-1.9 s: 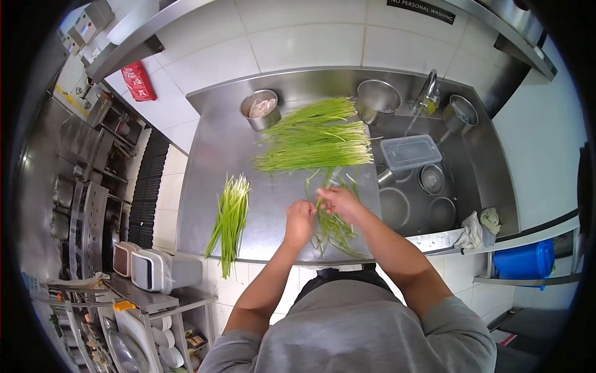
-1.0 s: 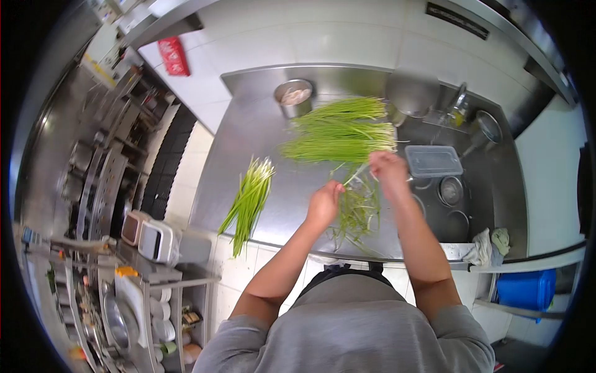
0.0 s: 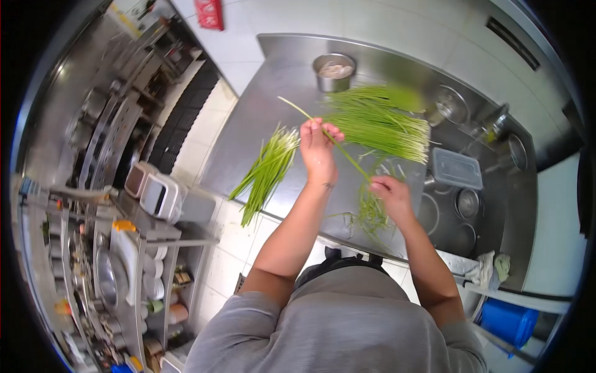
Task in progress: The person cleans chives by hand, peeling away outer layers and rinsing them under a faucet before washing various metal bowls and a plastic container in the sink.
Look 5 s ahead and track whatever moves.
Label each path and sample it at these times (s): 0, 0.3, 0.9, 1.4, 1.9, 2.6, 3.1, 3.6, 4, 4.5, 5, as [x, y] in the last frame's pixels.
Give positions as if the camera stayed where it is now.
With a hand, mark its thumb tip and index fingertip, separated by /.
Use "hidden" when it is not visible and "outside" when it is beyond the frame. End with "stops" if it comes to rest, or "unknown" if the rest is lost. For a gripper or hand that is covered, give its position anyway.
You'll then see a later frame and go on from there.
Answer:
long chive stalks with white ends: [328, 136] [304, 135] [336, 161] [347, 152] hidden hidden hidden hidden hidden hidden hidden
small handful of chives: hidden hidden hidden hidden hidden hidden hidden hidden hidden [410, 156] [421, 128]
pile of chive peelings: [374, 205] [374, 205] [374, 205] [374, 205] [374, 205] [383, 200] [384, 197] [383, 194] [379, 199] stops
left hand: [315, 123]/[321, 121] [290, 123]/[296, 121] [339, 158]/[340, 156] [349, 148]/[344, 143] [308, 165]/[300, 155] [379, 169]/[374, 166] [385, 216]/[373, 199] [406, 199]/[401, 193] [402, 178]/[397, 178] [395, 178]/[385, 160] [427, 132]/[421, 118]
right hand: [373, 186]/[373, 181] [405, 170]/[403, 168] [382, 169]/[380, 169] [370, 172]/[369, 170] [386, 219]/[393, 219] [409, 209]/[410, 207] [426, 168]/[426, 160] [411, 190]/[409, 189] [425, 173]/[425, 170] [424, 171]/[425, 163] [444, 124]/[443, 120]

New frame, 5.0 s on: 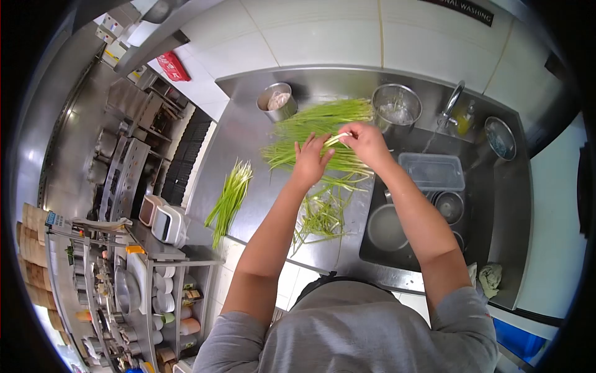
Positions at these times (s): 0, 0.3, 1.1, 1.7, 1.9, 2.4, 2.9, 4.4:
small handful of chives: [319, 149] [314, 160] [298, 211] [299, 217] [296, 214] [290, 223] [283, 219] [278, 220]
left hand: [331, 150]/[325, 137] [321, 158]/[316, 160] [303, 209]/[299, 216] [304, 213]/[300, 218] [301, 212]/[298, 216] [297, 219]/[298, 206] [292, 217]/[290, 202] [286, 222]/[281, 203]
right hand: [342, 137]/[343, 134] [342, 141]/[341, 139] [331, 188]/[330, 191] [311, 210]/[311, 211] [315, 204]/[316, 205] [312, 220]/[312, 215] [322, 193]/[323, 194] [320, 182]/[318, 186]

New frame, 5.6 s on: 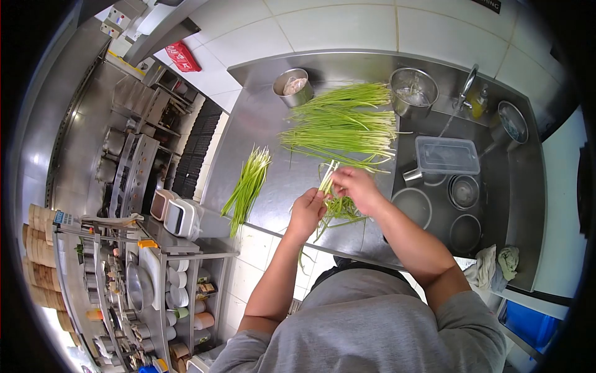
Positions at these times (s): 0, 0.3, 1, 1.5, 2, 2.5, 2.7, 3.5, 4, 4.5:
small handful of chives: [318, 200] [317, 198] [305, 200] [302, 201] [371, 87] [453, 131] [452, 130] [447, 140] [459, 128] [459, 125]
left hand: [322, 192]/[330, 198] [321, 191]/[329, 199] [308, 196]/[313, 204] [306, 200]/[309, 209] [365, 71]/[368, 64] [457, 123]/[458, 123] [456, 122]/[457, 122] [450, 135]/[452, 136] [458, 114]/[459, 114] [461, 109]/[461, 114]
right hand: [330, 177]/[331, 182] [333, 175]/[333, 180] [327, 195]/[321, 188] [345, 187]/[341, 186] [460, 106]/[458, 104] [466, 129]/[468, 113] [457, 119]/[461, 111] [456, 102]/[448, 107] [456, 128]/[453, 132] [458, 126]/[454, 130]

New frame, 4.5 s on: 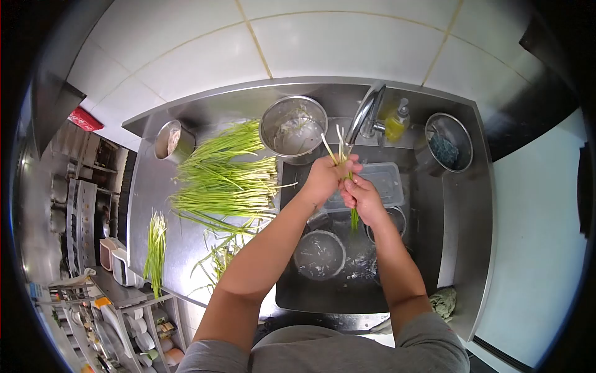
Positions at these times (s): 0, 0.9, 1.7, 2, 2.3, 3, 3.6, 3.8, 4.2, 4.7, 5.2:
small handful of chives: [348, 179] [348, 174] [370, 178] [355, 184] [337, 166] [232, 178] [128, 249] [143, 259] hidden hidden hidden
left hand: [349, 158]/[354, 160] [344, 166]/[341, 158] [315, 151]/[311, 145] [244, 235]/[240, 209] [342, 163]/[344, 161] [188, 154]/[197, 154] [131, 242]/[128, 238] [149, 251]/[139, 243] [173, 309]/[169, 301] [196, 327]/[196, 323] [242, 353]/[240, 350]
right hand: [347, 180]/[342, 187] [346, 178]/[341, 182] [366, 179]/[362, 185] [351, 182]/[345, 186] [336, 167]/[330, 173] [334, 203]/[333, 199] [226, 267]/[226, 264] [223, 277]/[230, 265] [210, 297]/[213, 283] [239, 345]/[236, 340] [285, 306]/[288, 305]

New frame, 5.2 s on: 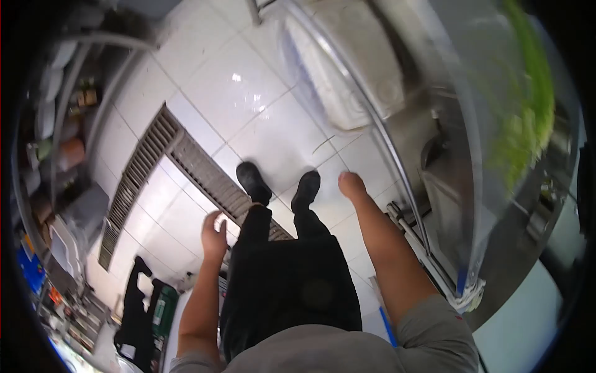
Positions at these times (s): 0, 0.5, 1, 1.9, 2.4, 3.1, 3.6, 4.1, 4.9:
thin green chive leaf: [323, 144] [322, 138] [263, 194] hidden hidden hidden hidden hidden hidden
left hand: [223, 222]/[220, 213] [215, 223]/[210, 216] [239, 225]/[232, 214] unknown
right hand: [342, 180]/[342, 181] [313, 151]/[315, 155] [285, 199]/[284, 200] unknown

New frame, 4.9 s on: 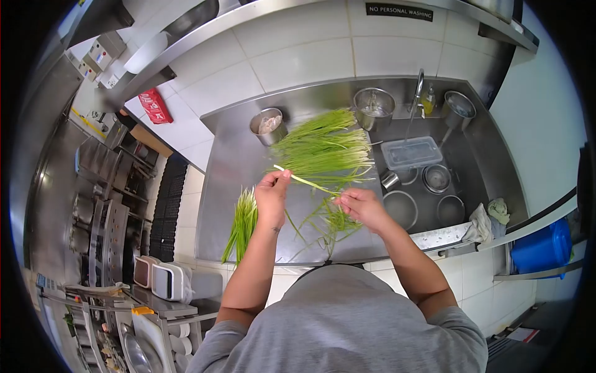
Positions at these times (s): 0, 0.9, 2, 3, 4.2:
single chive stalk: [315, 185] [217, 215] hidden hidden hidden
left hand: [289, 172]/[289, 175] [216, 210]/[217, 213] [231, 217]/[231, 217] [241, 219]/[237, 213] [308, 226]/[304, 214]
right hand: [342, 199]/[336, 204] [303, 212]/[303, 212] [233, 203]/[234, 206] [248, 223]/[255, 219] [368, 223]/[370, 218]

